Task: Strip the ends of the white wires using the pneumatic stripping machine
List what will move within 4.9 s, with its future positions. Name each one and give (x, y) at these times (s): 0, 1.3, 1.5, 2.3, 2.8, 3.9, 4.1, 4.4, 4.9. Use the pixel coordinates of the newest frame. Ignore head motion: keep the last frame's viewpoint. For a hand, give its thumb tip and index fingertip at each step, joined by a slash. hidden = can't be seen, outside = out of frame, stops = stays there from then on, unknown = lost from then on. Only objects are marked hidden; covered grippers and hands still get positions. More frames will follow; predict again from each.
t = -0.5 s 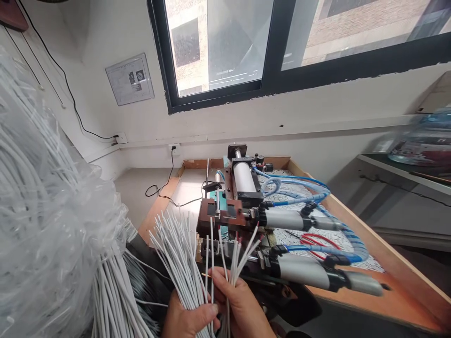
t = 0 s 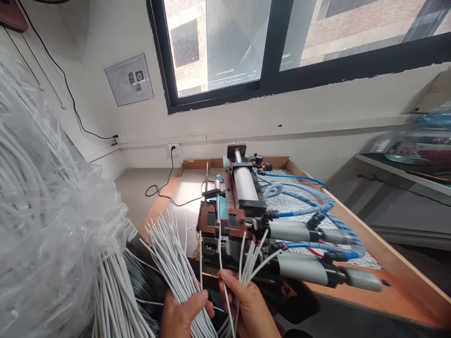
small bundle of stripped white wires: (245, 274) (244, 279) (246, 276) (244, 276) (234, 282) (244, 277) (243, 274) (233, 271) (246, 287)
single white wire: (202, 265) (223, 266) (223, 266) (222, 264) hidden hidden hidden hidden hidden
single white wire: hidden (200, 266) (201, 267) (195, 272) (210, 266) (222, 267) (221, 265) (220, 263) hidden
single white wire: hidden hidden hidden hidden hidden hidden hidden (202, 262) (224, 268)
left hand: (205, 289)/(200, 288) (207, 293)/(200, 291) (207, 291)/(198, 289) (200, 286)/(198, 282) (208, 296)/(202, 293) (193, 279)/(194, 275) (195, 282)/(195, 282) (206, 296)/(202, 289) (201, 288)/(200, 287)
right hand: (221, 268)/(220, 283) (222, 275)/(219, 279) (224, 270)/(222, 279) (222, 264)/(222, 273) (213, 275)/(210, 278) (224, 264)/(219, 266) (222, 261)/(217, 264) (214, 271)/(207, 274) (225, 278)/(223, 282)

